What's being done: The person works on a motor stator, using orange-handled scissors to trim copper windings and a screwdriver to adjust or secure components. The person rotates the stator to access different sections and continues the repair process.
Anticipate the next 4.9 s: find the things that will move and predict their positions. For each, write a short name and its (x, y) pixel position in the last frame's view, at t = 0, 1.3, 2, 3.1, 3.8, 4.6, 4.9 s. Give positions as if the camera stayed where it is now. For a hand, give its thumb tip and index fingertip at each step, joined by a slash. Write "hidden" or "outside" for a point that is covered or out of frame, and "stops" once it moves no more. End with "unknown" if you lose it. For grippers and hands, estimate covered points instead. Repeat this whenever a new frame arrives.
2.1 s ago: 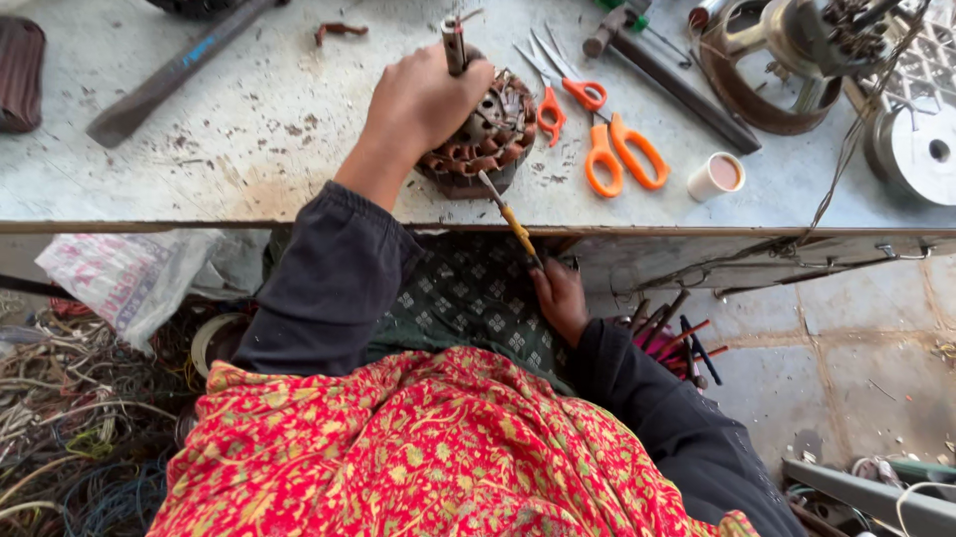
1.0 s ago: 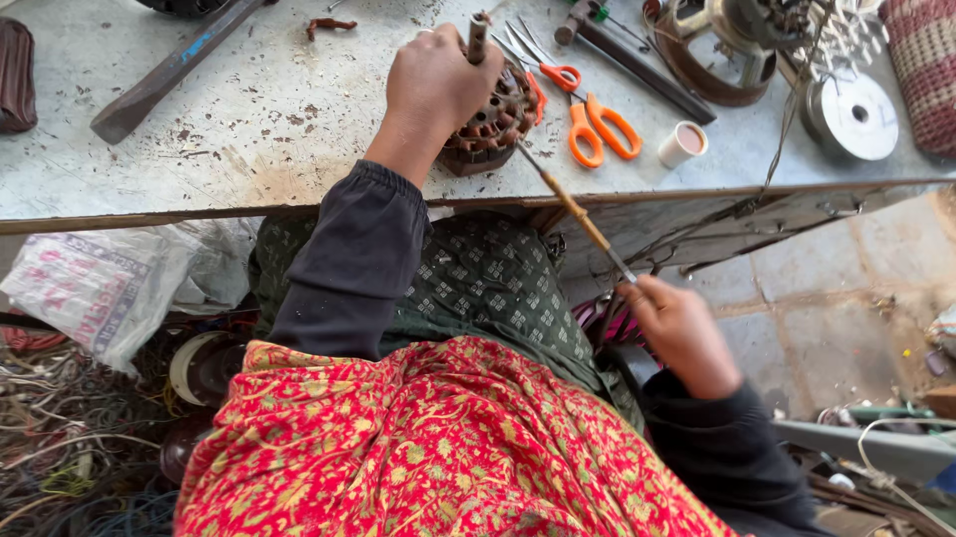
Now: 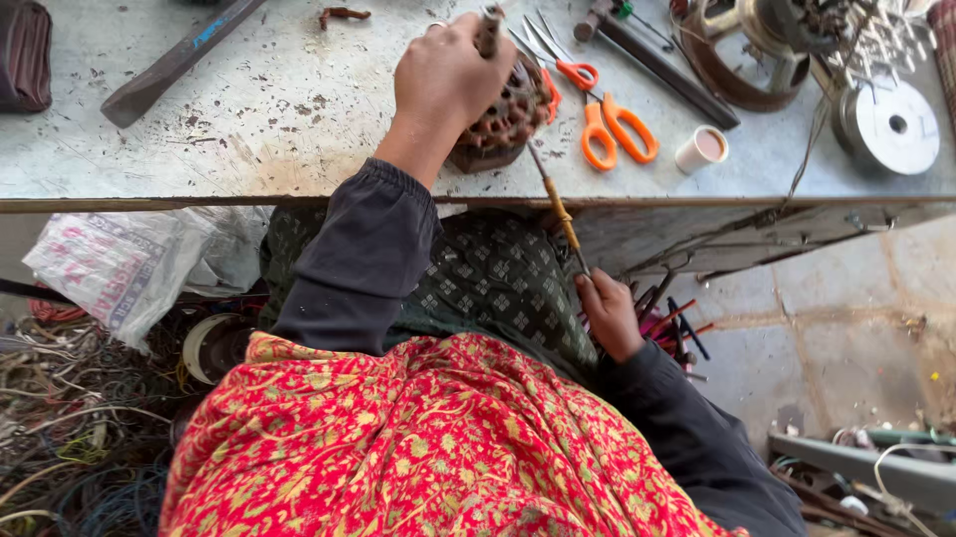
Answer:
long screwdriver with yellow-wrapped shaft: (566, 222) (608, 222) (635, 189) (598, 222) (577, 222) (539, 246) (563, 221)
left hand: (498, 34)/(478, 53) (545, 60)/(465, 27) (541, 46)/(468, 21) (522, 52)/(472, 46) (500, 68)/(475, 67) (509, 75)/(483, 59) (511, 69)/(482, 66)
right hand: (579, 281)/(587, 299) (649, 296)/(666, 310) (703, 253)/(718, 257) (632, 286)/(644, 296) (607, 280)/(609, 285) (561, 278)/(570, 288) (583, 277)/(592, 295)

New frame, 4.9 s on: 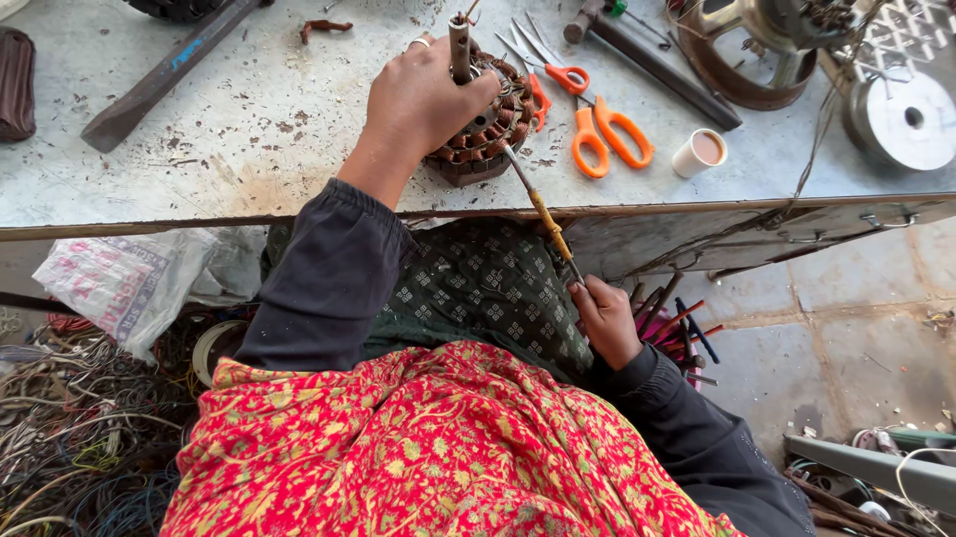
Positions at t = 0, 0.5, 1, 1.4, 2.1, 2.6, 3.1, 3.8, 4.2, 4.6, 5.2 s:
motor stator with copper windings and shaft: (476, 113) (478, 105) (481, 103) (480, 110) (467, 100) (467, 92) (471, 86) (476, 105) (475, 116) (463, 91) (466, 88)
long screwdriver with yellow-wrapped shaft: (553, 228) (567, 231) (592, 224) (555, 226) (550, 225) (543, 226) (562, 227) (539, 229) (527, 236) (538, 224) (544, 230)
left hand: (490, 77)/(462, 73) (491, 72)/(466, 67) (499, 65)/(462, 51) (498, 81)/(467, 44) (473, 74)/(447, 64) (503, 48)/(431, 41) (509, 50)/(430, 33) (488, 63)/(441, 46) (486, 64)/(463, 57) (463, 34)/(447, 29) (459, 39)/(448, 55)
right hand: (573, 286)/(583, 303) (590, 296)/(598, 306) (631, 296)/(633, 296) (571, 273)/(587, 290) (572, 281)/(585, 295) (572, 295)/(587, 308) (591, 297)/(596, 304) (557, 287)/(567, 304) (539, 279)/(555, 297) (559, 294)/(557, 313) (575, 307)/(578, 318)

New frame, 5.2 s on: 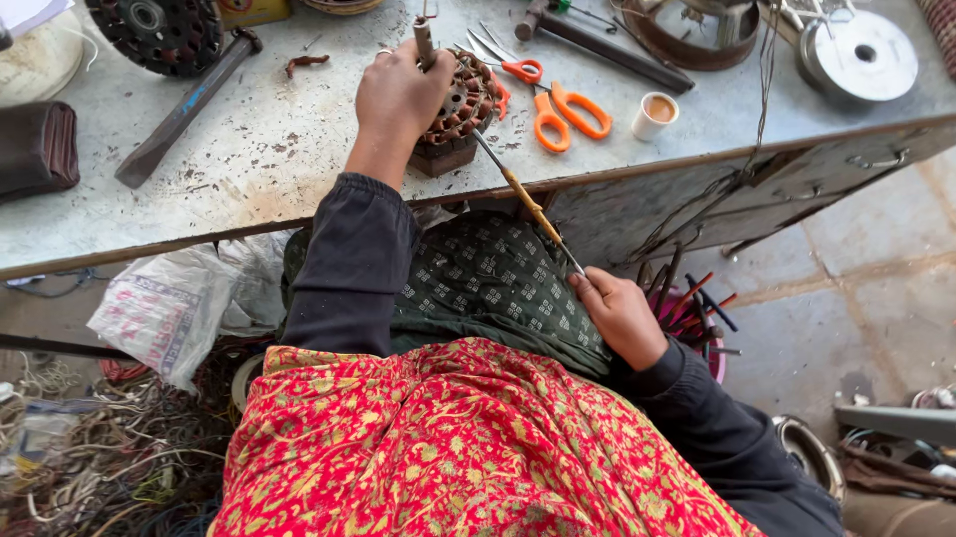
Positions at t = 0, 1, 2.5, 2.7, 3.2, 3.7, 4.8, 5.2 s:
long screwdriver with yellow-wrapped shaft: (536, 213) (549, 218) (539, 219) (530, 220) (527, 210) (561, 130) (467, 136) (536, 229)
left hand: (433, 56)/(428, 73) (477, 71)/(432, 86) (460, 72)/(419, 66) (459, 75)/(425, 77) (454, 92)/(439, 77) (459, 77)/(423, 66) (464, 76)/(425, 77) (490, 83)/(415, 38)
right hand: (575, 278)/(581, 290) (582, 278)/(584, 287) (571, 282)/(575, 295) (559, 283)/(561, 296) (561, 247)/(576, 255) (548, 223)/(553, 206) (506, 229)/(514, 181) (599, 333)/(591, 289)

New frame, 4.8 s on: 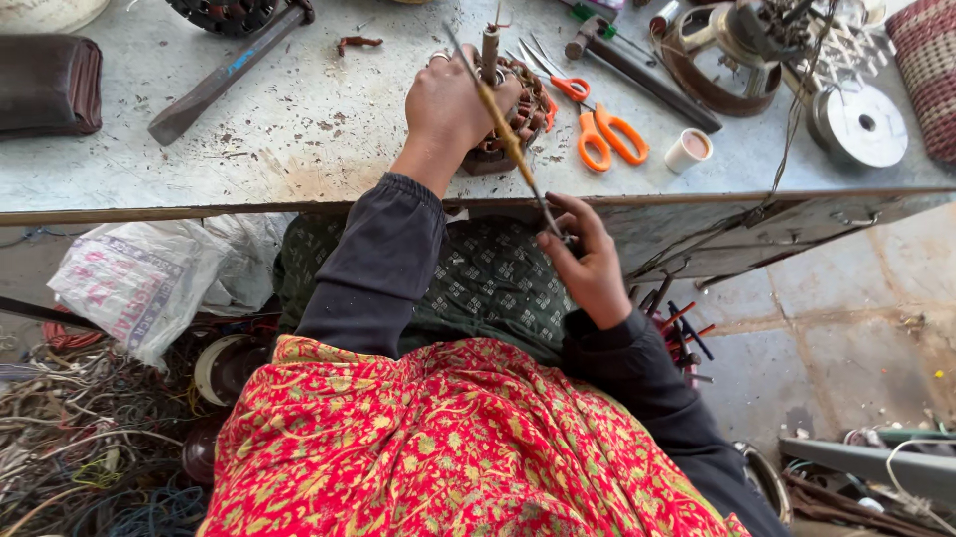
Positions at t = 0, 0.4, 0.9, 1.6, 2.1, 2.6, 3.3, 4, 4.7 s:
long screwdriver with yellow-wrapped shaft: (511, 143) (562, 243) (574, 235) (562, 233) (533, 227) (582, 221) (593, 216) (564, 223) (576, 216)
left hand: (512, 83)/(468, 78) (541, 94)/(463, 37) (531, 94)/(435, 60) (514, 89)/(502, 58) (502, 94)/(496, 62) (501, 80)/(472, 76) (508, 84)/(479, 71) (515, 101)/(500, 60) (503, 71)/(470, 53)
right hand: (538, 240)/(552, 194) (615, 352)/(611, 308) (624, 343)/(616, 299) (588, 319)/(591, 282) (538, 273)/(548, 280) (606, 295)/(611, 293) (623, 279)/(627, 276) (584, 268)/(602, 281) (607, 278)/(613, 290)

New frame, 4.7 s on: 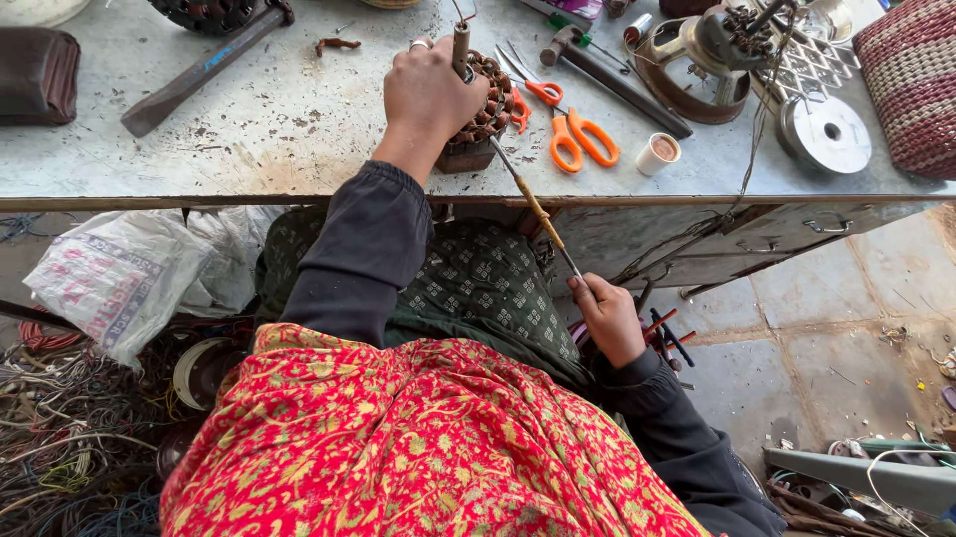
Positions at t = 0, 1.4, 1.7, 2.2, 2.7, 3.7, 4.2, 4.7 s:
long screwdriver with yellow-wrapped shaft: (544, 219) (530, 221) (535, 214) (556, 210) (522, 222) (586, 154) (539, 32) (545, 36)
left hand: (475, 77)/(444, 59) (486, 98)/(450, 76) (481, 86)/(447, 57) (474, 82)/(439, 57) (472, 80)/(428, 51) (484, 83)/(454, 56) (496, 84)/(458, 45) (496, 80)/(459, 48)
right hand: (573, 280)/(579, 292) (549, 256)/(555, 267) (556, 264)/(566, 278) (590, 280)/(597, 296) (529, 287)/(529, 314) (576, 227)/(583, 208) (509, 128)/(510, 116) (514, 130)/(514, 117)

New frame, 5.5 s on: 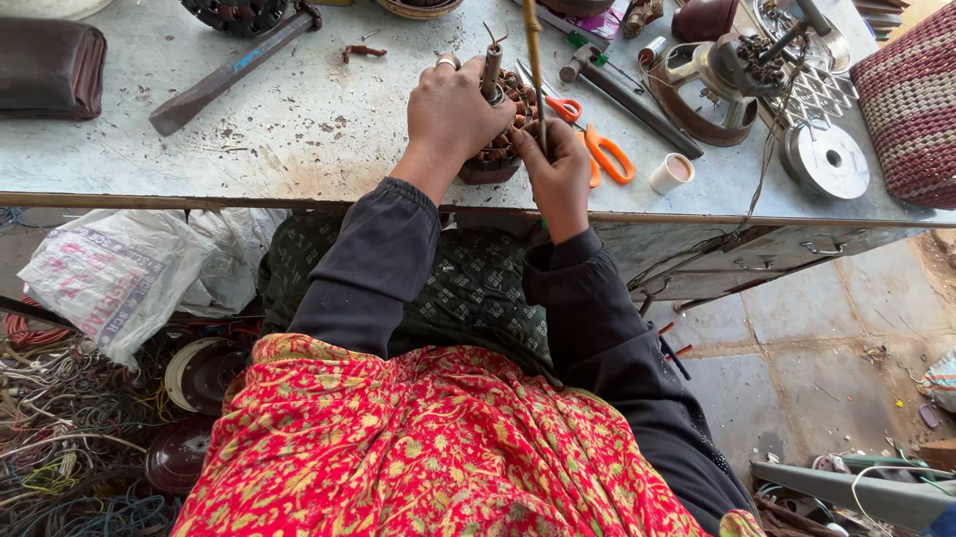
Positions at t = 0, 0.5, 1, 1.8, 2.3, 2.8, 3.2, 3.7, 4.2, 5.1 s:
long screwdriver with yellow-wrapped shaft: (533, 48) (508, 79) (524, 109) (565, 244) (552, 246) (555, 245) (555, 242) (569, 237) (563, 242) (560, 241)
left hand: (507, 103)/(476, 73) (508, 101)/(476, 71) (512, 104)/(475, 81) (490, 102)/(464, 87) (488, 106)/(462, 93) (491, 108)/(463, 96) (490, 110)/(464, 94) (492, 109)/(462, 78) (491, 110)/(468, 87) (490, 110)/(464, 78)
right hand: (518, 133)/(524, 133) (521, 148)/(529, 137) (525, 187)/(531, 187) (599, 346)/(594, 309) (590, 341)/(583, 305) (591, 340)/(586, 304) (598, 341)/(594, 305) (601, 334)/(601, 306) (601, 336)/(597, 307) (599, 327)/(600, 302)

